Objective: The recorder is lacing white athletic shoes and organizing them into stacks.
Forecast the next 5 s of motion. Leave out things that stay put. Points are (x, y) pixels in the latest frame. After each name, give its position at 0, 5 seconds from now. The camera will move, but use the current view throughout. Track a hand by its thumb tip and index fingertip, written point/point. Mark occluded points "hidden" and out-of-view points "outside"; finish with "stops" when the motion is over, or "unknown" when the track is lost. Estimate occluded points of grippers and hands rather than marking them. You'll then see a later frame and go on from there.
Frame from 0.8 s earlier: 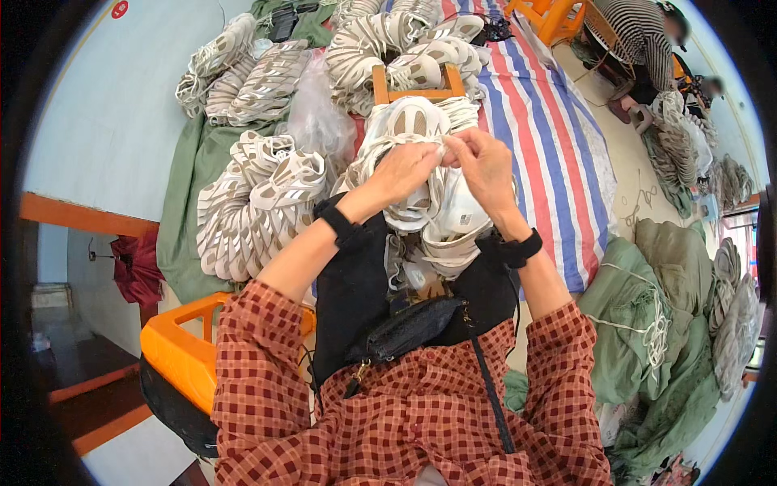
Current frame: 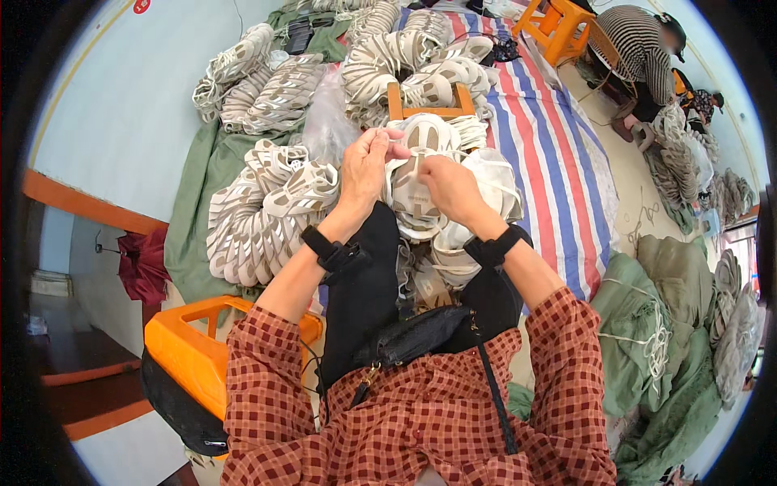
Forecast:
white shoelace: (413, 152) (422, 92)
right hand: (429, 180)/(427, 174) (426, 135)/(427, 130)

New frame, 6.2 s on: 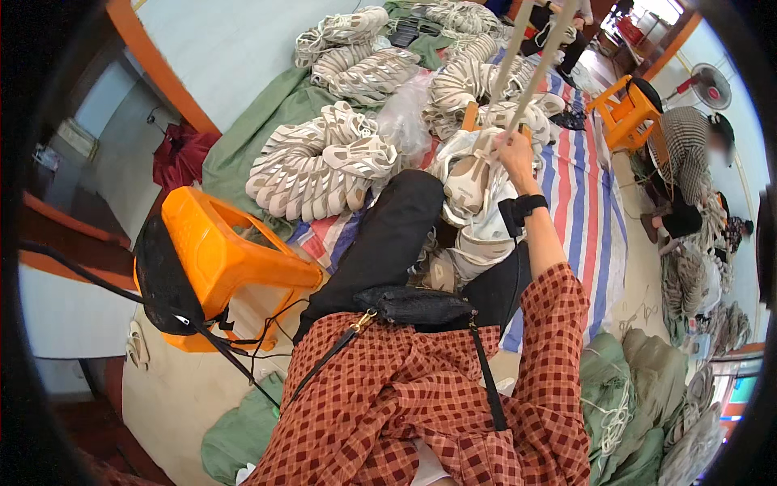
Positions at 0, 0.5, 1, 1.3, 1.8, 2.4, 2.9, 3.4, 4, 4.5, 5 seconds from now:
white shoelace: (510, 122) (503, 133) (495, 122) (474, 155) (481, 176) (479, 182) (476, 179) (475, 182) (481, 179) (479, 173) (498, 161)
left hand: (210, 30)/(218, 44) (262, 53)/(264, 62) (313, 72)/(310, 74) (372, 52)/(365, 51) (468, 159)/(469, 156) (474, 159)/(481, 156) (469, 162)/(470, 161) (471, 159)/(470, 157) (464, 181)/(464, 174) (455, 181)/(455, 178) outside
right hand: (492, 142)/(493, 144) (493, 163)/(494, 157) (487, 162)/(482, 161) (573, 287)/(566, 292) (518, 221)/(520, 208) (501, 226)/(502, 212) (500, 226)/(502, 209) (502, 206)/(490, 210) (516, 236)/(516, 217) (533, 250)/(532, 253) (640, 293)/(634, 295)

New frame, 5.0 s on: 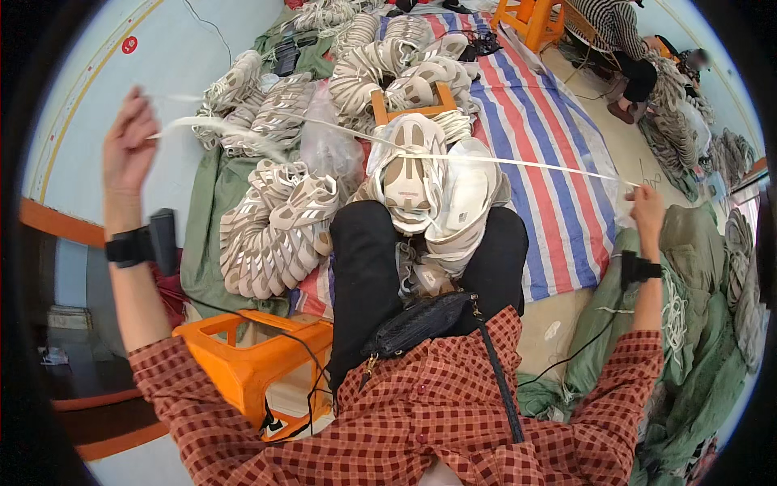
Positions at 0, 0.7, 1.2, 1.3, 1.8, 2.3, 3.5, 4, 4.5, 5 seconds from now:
white shoelace: (413, 154) (399, 155) (394, 155) (400, 156) (402, 160) (405, 159) (412, 165) (394, 154) (411, 148) (418, 159)
right hand: (639, 187)/(633, 191) (677, 201)/(673, 192) (475, 181)/(470, 171) (509, 162)/(501, 156) (706, 216)/(704, 203) (541, 174)/(533, 169) (430, 159)/(436, 159) (409, 149)/(413, 148) (410, 148)/(415, 152) (438, 185)/(445, 172)

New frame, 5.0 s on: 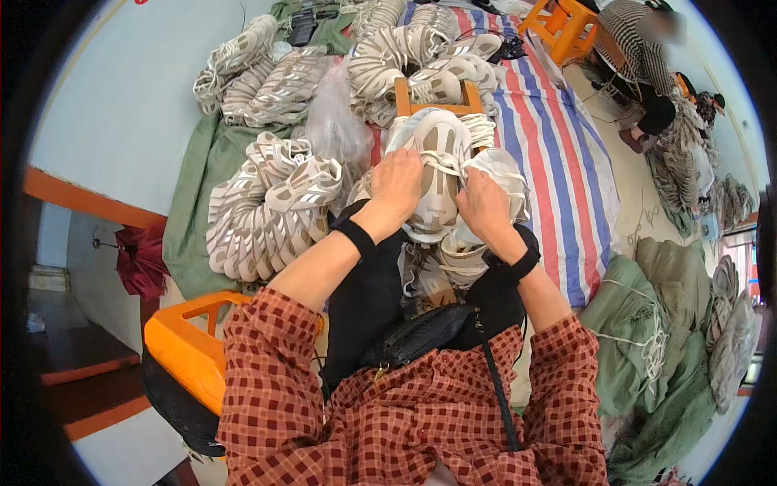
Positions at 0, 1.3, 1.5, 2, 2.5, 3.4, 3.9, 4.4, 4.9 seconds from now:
white shoelace: (442, 163) (431, 160) (449, 183) (437, 189) (446, 194) (442, 174) (434, 165) (406, 169) (443, 169)
left hand: (411, 171)/(412, 165) (415, 177)/(423, 169) (420, 169)/(419, 164) (475, 352)/(477, 351) (433, 148)/(438, 141) (455, 232)/(459, 240) (205, 166)/(197, 178) (158, 179)/(153, 175) (424, 177)/(425, 170)
right hand: (459, 193)/(469, 182) (445, 184)/(447, 179) (429, 320)/(429, 315) (468, 232)/(450, 237) (486, 257)/(472, 258) (482, 193)/(482, 190) (500, 162)/(507, 162) (475, 206)/(475, 209) (473, 227)/(475, 228)

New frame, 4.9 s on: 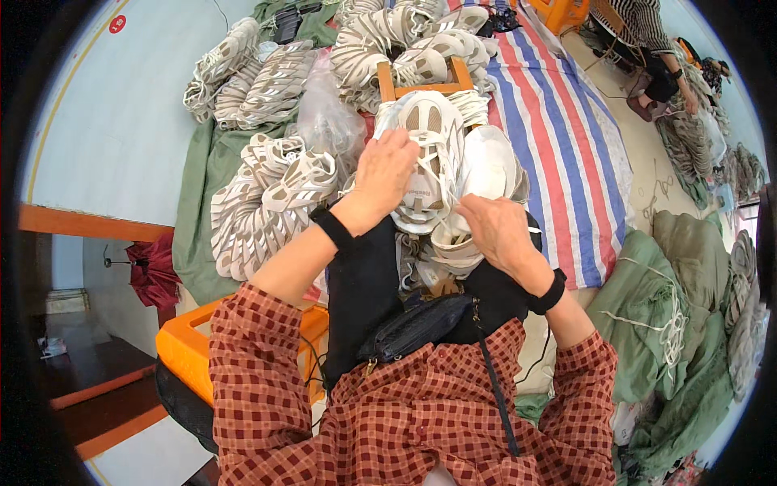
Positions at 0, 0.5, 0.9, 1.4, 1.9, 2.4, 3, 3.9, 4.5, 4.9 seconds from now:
white shoelace: (430, 152) (426, 154) (422, 156) (451, 181) (438, 159) (420, 154) (429, 149) (420, 143) (389, 156) (409, 145)
left hand: (410, 162)/(409, 155) (402, 162)/(398, 154) (379, 134)/(375, 131) (440, 119)/(446, 114) (100, 80)/(108, 66) (88, 144)/(93, 131) (432, 191)/(436, 173) (447, 188)/(444, 165) (378, 153)/(376, 154) (394, 142)/(391, 139)
right hand: (467, 211)/(469, 213) (498, 202)/(500, 209) (479, 259)/(472, 247) (549, 279)/(539, 282) (697, 261)/(695, 250) (648, 164)/(639, 158) (456, 159)/(458, 163) (445, 152)/(450, 150) (395, 163)/(412, 160) (398, 170)/(410, 154)

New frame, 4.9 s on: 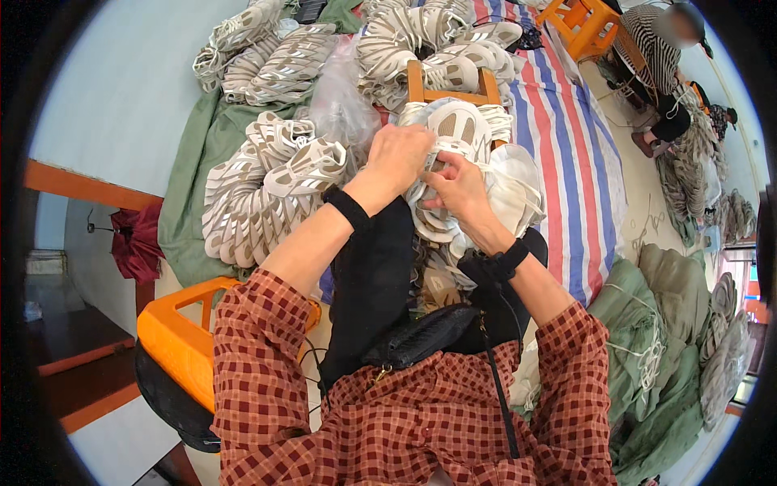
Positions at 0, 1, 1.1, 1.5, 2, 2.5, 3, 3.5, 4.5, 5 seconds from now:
white shoelace: (437, 152) (463, 154) (467, 157) (463, 162) (436, 168) (437, 180) (472, 160) (457, 174) (445, 162) (449, 166)
left hand: (423, 146)/(420, 142) (434, 173)/(441, 162) (441, 170)/(442, 164) (437, 184)/(444, 174) (448, 295)/(457, 292) (438, 287)/(442, 283) (468, 207)/(470, 203) (442, 153)/(442, 146) (467, 237)/(466, 253) (194, 169)/(194, 184)
right hand: (424, 175)/(434, 160) (480, 187)/(486, 175) (483, 185)/(489, 173) (478, 188)/(480, 173) (472, 175)/(468, 170) (442, 282)/(439, 266) (458, 255)/(453, 259) (596, 283)/(584, 301) (467, 163)/(464, 154) (492, 186)/(499, 182)

